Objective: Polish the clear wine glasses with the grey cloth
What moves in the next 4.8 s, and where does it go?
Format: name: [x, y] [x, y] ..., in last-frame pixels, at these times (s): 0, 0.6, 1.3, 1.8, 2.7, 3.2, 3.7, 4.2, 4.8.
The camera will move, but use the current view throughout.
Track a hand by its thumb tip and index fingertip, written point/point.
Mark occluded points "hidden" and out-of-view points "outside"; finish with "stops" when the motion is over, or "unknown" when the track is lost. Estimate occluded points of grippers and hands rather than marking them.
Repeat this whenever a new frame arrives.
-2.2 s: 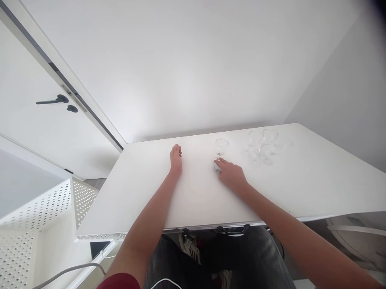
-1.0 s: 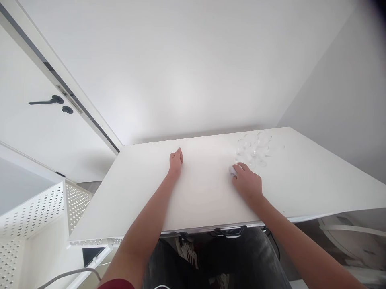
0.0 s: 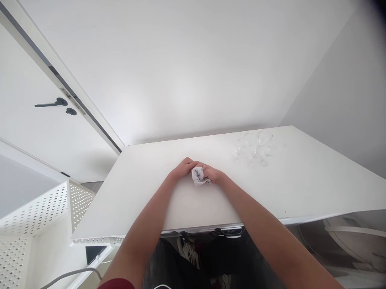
grey cloth: [199, 176] [199, 176] [198, 160] [193, 160] [203, 167] [203, 171] [198, 163] [206, 183] [196, 200]
left hand: [201, 163]/[188, 170] [200, 162]/[188, 170] [195, 153]/[194, 158] [187, 148]/[187, 155] [193, 153]/[195, 148] [206, 172]/[206, 156] [185, 152]/[183, 147] [197, 162]/[199, 162] [196, 185]/[197, 188]
right hand: [202, 179]/[199, 179] [201, 179]/[199, 179] [200, 153]/[196, 155] [198, 158]/[198, 151] [207, 148]/[210, 156] [204, 152]/[208, 158] [206, 161]/[206, 157] [229, 176]/[232, 178] [256, 138]/[257, 137]

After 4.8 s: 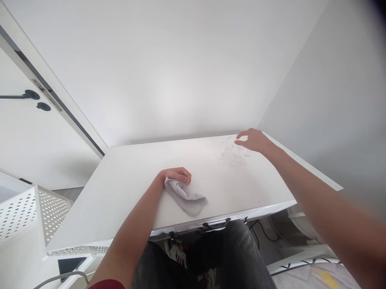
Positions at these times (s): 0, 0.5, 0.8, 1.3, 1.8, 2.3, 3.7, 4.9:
grey cloth: [186, 197] [187, 198] [186, 197] [187, 197] [187, 198] [185, 198] [185, 200] [201, 175]
clear wine glass: [225, 153] [225, 153] [225, 153] [225, 153] [225, 150] [212, 149] [134, 165] [134, 165]
clear wine glass: [249, 153] [249, 153] [249, 153] [249, 153] [247, 152] [235, 153] [163, 160] [163, 160]
clear wine glass: [231, 145] [231, 145] [231, 145] [231, 145] [230, 144] [217, 144] [140, 155] [140, 155]
clear wine glass: [241, 148] [241, 148] [241, 148] [241, 148] [239, 148] [225, 149] [152, 157] [152, 157]
left hand: [187, 183]/[187, 186] [188, 183]/[188, 186] [188, 183]/[188, 186] [189, 183]/[188, 186] [189, 183]/[187, 185] [189, 184]/[188, 187] [188, 188]/[188, 190] [177, 179]/[177, 178]
right hand: [236, 141]/[237, 140] [239, 138]/[239, 136] [241, 143]/[237, 139] [241, 148]/[236, 144] [241, 149]/[232, 148] [226, 148]/[219, 149] [151, 152]/[139, 146] [211, 163]/[209, 161]

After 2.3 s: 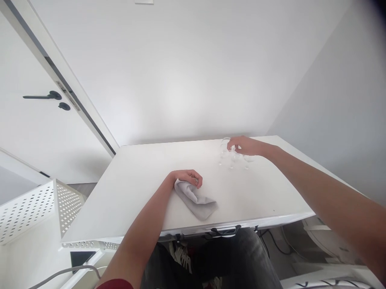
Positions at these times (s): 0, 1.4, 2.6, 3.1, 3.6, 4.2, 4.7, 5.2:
grey cloth: [195, 201] [196, 202] [211, 177] [212, 180] [208, 178] [209, 182] stops
clear wine glass: [224, 152] [146, 164] stops
clear wine glass: [249, 157] [174, 160] [174, 160] [175, 162] [182, 163] [196, 170] [202, 178] [202, 177]
clear wine glass: [229, 146] [152, 155] stops
clear wine glass: [237, 152] [163, 157] stops
left hand: [199, 186]/[197, 189] [199, 190]/[198, 193] [187, 180]/[187, 179] [186, 176]/[171, 170] [184, 168]/[177, 162] [195, 178]/[195, 166] [202, 185]/[203, 172] [199, 183]/[201, 172]
right hand: [239, 151]/[230, 152] [163, 152]/[151, 145] [222, 166]/[220, 164] [221, 167]/[220, 165] [218, 168]/[216, 165] [211, 177]/[210, 175] [210, 179]/[207, 169] [212, 176]/[209, 168]

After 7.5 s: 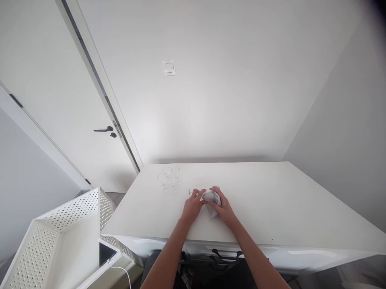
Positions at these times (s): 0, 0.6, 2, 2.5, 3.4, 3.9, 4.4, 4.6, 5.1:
grey cloth: [212, 201] [222, 199] [217, 204] [215, 203] [212, 202] [214, 198] [210, 198] [214, 195] [213, 197]
left hand: [204, 200]/[205, 191] [203, 198]/[203, 189] [206, 202]/[204, 205] [204, 200]/[201, 207] [205, 200]/[203, 203] [207, 202]/[208, 206] [205, 201]/[203, 202] [204, 200]/[202, 201] [206, 200]/[207, 201]
right hand: [211, 201]/[211, 189] [220, 192]/[223, 190] [225, 191]/[217, 184] unknown

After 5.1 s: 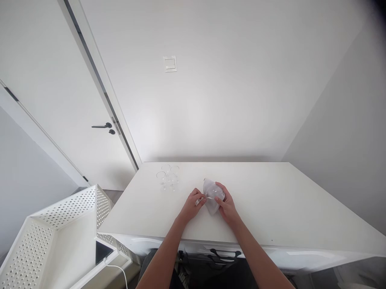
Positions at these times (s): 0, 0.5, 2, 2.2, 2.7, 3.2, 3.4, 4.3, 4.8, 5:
grey cloth: [213, 197] [209, 198] [208, 201] [207, 203] [206, 205] [206, 205] [206, 205] [207, 205] [208, 203] [210, 200]
clear wine glass: [210, 194] [206, 191] [198, 192] stops
left hand: [205, 200]/[207, 200] [202, 198]/[203, 200] [199, 195]/[196, 188] stops
right hand: [216, 196]/[216, 184] [216, 201]/[213, 184] [208, 201]/[204, 199] [208, 204]/[203, 201] [208, 204]/[203, 201] [208, 204]/[203, 201] [208, 205]/[203, 201] [210, 205]/[204, 199] [211, 203]/[207, 199] [212, 205]/[208, 195]

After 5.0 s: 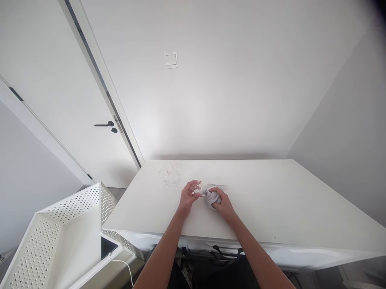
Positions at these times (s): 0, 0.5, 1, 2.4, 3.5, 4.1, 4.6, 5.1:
grey cloth: [213, 197] [213, 199] [228, 184] [214, 197] [214, 198] [214, 199] [212, 188] [208, 197]
clear wine glass: [199, 190] [200, 190] [193, 183] [200, 191] [200, 191] stops
left hand: [200, 193]/[197, 182] [199, 194]/[197, 181] [190, 186]/[187, 179] [202, 198]/[196, 186] [201, 196]/[195, 185] [201, 196]/[195, 185] [199, 194]/[196, 182] [194, 192]/[195, 181]
right hand: [214, 203]/[210, 193] [215, 202]/[210, 195] [227, 191]/[220, 185] [215, 191]/[217, 188] [214, 192]/[216, 189] [215, 192]/[216, 188] [215, 198]/[213, 186] [218, 201]/[217, 194]

